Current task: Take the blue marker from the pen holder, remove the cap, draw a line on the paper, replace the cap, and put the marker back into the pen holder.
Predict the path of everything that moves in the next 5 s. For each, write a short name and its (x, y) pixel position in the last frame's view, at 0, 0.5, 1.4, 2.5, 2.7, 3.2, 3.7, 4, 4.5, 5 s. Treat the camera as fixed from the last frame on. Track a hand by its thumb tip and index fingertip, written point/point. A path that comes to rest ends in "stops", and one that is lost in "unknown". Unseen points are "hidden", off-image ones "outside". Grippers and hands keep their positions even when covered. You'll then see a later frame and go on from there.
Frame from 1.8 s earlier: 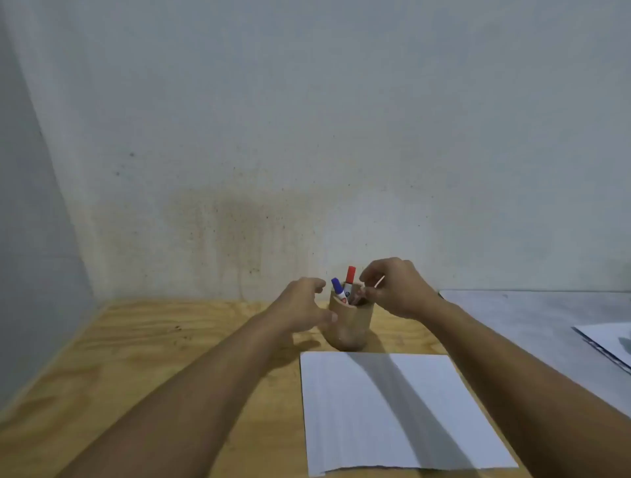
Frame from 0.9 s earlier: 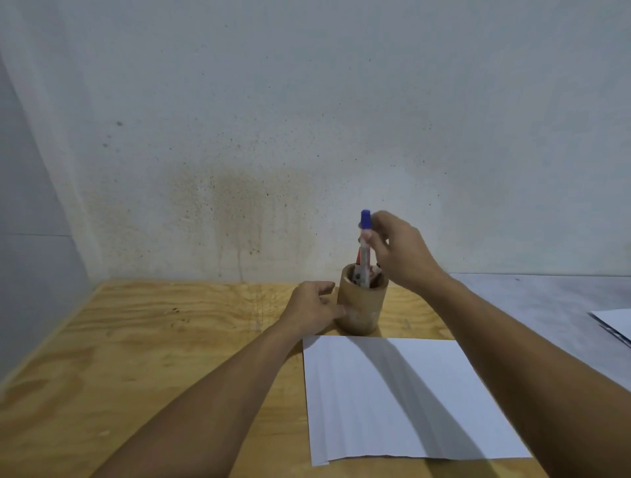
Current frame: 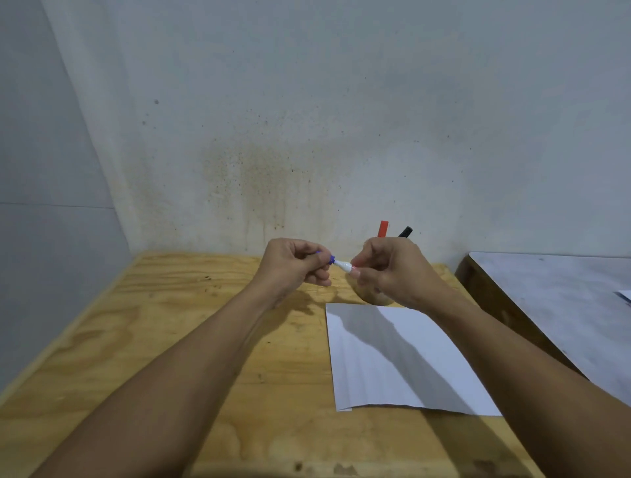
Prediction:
blue marker: (350, 268) (386, 275) (380, 289) (369, 291) (369, 291) (368, 292) (369, 293) (377, 287) (369, 278) (377, 274)
blue marker cap: (330, 259) (299, 296) (301, 301) (301, 301) (301, 301) (301, 301) (301, 301) (301, 301) (314, 287) (333, 285)
left hand: (327, 257)/(328, 260) (306, 303)/(304, 302) (344, 350)/(332, 318) (342, 350)/(331, 317) (342, 350)/(330, 318) (342, 350)/(331, 318) (342, 350)/(332, 317) (315, 312)/(312, 292) (309, 292)/(311, 285) (329, 288)/(327, 283)
right hand: (352, 272)/(358, 271) (369, 279)/(357, 258) (352, 301)/(354, 302) (342, 305)/(344, 302) (343, 304)/(344, 302) (342, 306)/(344, 304) (342, 308)/(343, 307) (347, 296)/(354, 291) (347, 282)/(349, 279) (354, 274)/(353, 278)

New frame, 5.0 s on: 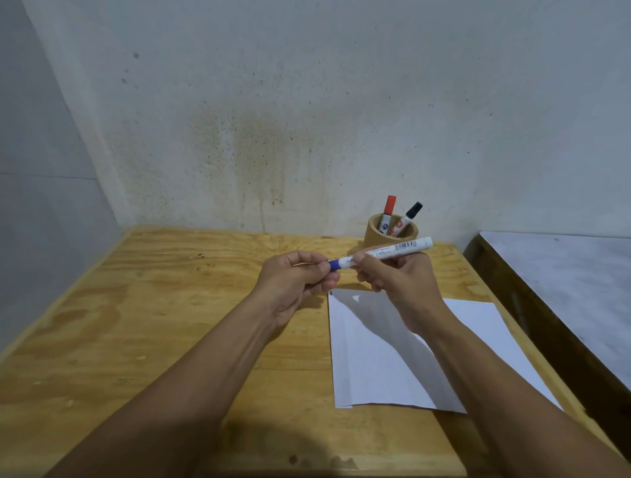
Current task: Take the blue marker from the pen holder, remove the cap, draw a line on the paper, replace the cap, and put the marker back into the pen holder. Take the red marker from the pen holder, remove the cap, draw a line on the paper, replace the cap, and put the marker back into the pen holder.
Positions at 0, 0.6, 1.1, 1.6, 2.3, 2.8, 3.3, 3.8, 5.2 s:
blue marker: (383, 253) (435, 201) (420, 214) (407, 226) stops
blue marker cap: (333, 265) hidden hidden (417, 212) stops
red marker: (385, 223) (385, 223) (385, 223) (393, 196) (414, 248) (392, 276) (381, 244) (374, 272) (381, 273)
red marker cap: (389, 205) (389, 205) (389, 205) (405, 164) (369, 217) (294, 270) stops
left hand: (329, 268)/(327, 263) (367, 253)/(383, 221) (357, 258)/(377, 221) (356, 262)/(378, 220) (364, 217)/(371, 205) (301, 272)/(302, 269) (334, 309)/(324, 295) (341, 324)/(335, 303) (343, 325)/(335, 303)
right hand: (357, 254)/(356, 258) (452, 199)/(454, 203) (398, 215)/(400, 199) (394, 181)/(401, 179) (385, 227)/(385, 239) (380, 251)/(361, 251) (353, 259)/(349, 265) (346, 288)/(351, 286) (349, 284)/(352, 285)

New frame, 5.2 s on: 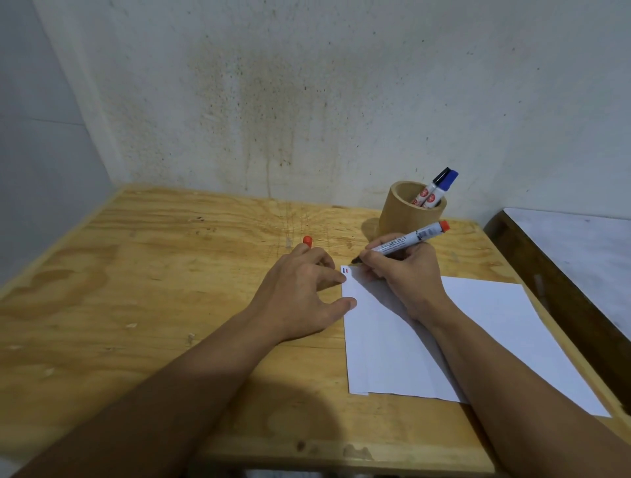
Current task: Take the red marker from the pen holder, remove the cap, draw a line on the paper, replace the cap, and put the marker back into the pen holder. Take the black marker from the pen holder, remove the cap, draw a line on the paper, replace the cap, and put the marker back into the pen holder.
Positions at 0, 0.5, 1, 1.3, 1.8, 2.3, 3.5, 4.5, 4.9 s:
red marker: (402, 242) (408, 234) (411, 202) (442, 195) (508, 145) (446, 179) (431, 203) stops
red marker cap: (308, 241) (317, 240) (353, 215) (381, 205) (463, 193) (471, 147) (447, 190) stops
black marker: (424, 195) (424, 195) (424, 195) (424, 195) (424, 195) (424, 195) (454, 113) (396, 187) (418, 191)
left hand: (356, 298)/(347, 274) (315, 244)/(320, 236) (344, 221)/(347, 211) (370, 207)/(367, 208) (426, 218)/(394, 203) (386, 238)/(404, 193) (386, 186)/(394, 171) (364, 216)/(362, 205) (365, 226)/(358, 210)
right hand: (364, 254)/(366, 256) (371, 238)/(375, 235) (380, 202)/(382, 210) (413, 190)/(399, 204) (482, 153)/(456, 169) (459, 153)/(449, 149) (508, 98)/(503, 99) (407, 165)/(396, 182) (383, 198)/(376, 210)

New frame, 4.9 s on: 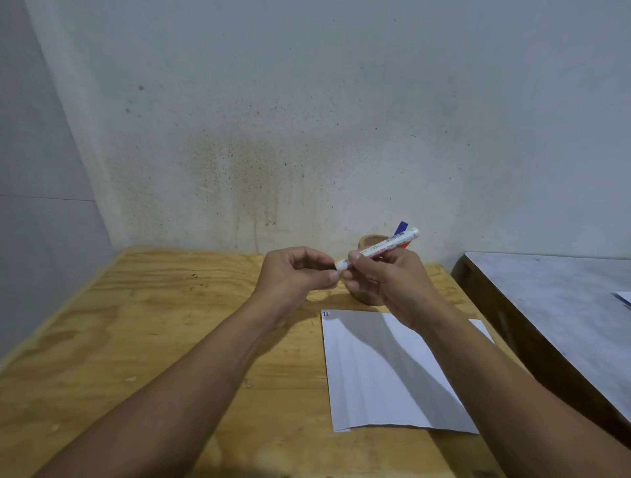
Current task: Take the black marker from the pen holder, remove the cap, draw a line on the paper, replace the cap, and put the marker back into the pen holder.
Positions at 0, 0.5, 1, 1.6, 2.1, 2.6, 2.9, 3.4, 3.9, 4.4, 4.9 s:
black marker: (379, 248) (388, 266) (373, 276) (371, 292) (370, 293) (370, 294) (380, 290) (376, 291) (364, 294) (365, 295) (384, 263)
black marker cap: (401, 229) (401, 229) (401, 229) (401, 229) (401, 229) (401, 229) (365, 253) (307, 290) (315, 297) (319, 297) (344, 287)
left hand: (338, 279)/(332, 266) (290, 300)/(298, 292) (319, 320)/(318, 312) (331, 343)/(327, 327) (335, 345)/(328, 325) (335, 346)/(328, 325) (321, 320)/(314, 301) (301, 296)/(302, 287) (309, 304)/(310, 295) (315, 306)/(316, 296) (339, 292)/(332, 279)
right hand: (350, 255)/(347, 265) (363, 271)/(363, 272) (344, 297)/(350, 289) (340, 309)/(343, 305) (339, 309)/(341, 305) (339, 313)/(342, 310) (348, 302)/(353, 299) (351, 295)/(354, 291) (343, 296)/(344, 292) (344, 300)/(345, 290) (357, 271)/(350, 278)

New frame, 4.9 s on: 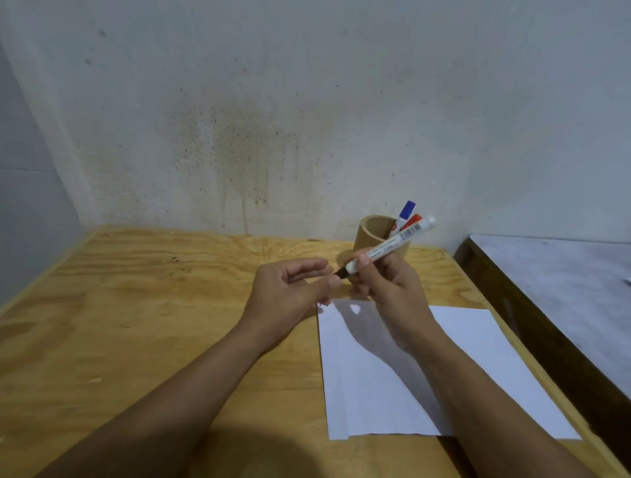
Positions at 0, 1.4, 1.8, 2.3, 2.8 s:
black marker: (387, 246) (389, 226) stops
black marker cap: (342, 273) (396, 205) stops
left hand: (337, 278)/(329, 263) (381, 242)/(371, 229) (350, 249)/(344, 231) (349, 340)/(313, 319) (345, 342)/(316, 311)
right hand: (357, 254)/(349, 263) (408, 203)/(398, 201) (417, 230)/(411, 220) (346, 324)/(345, 288) (373, 322)/(366, 306)

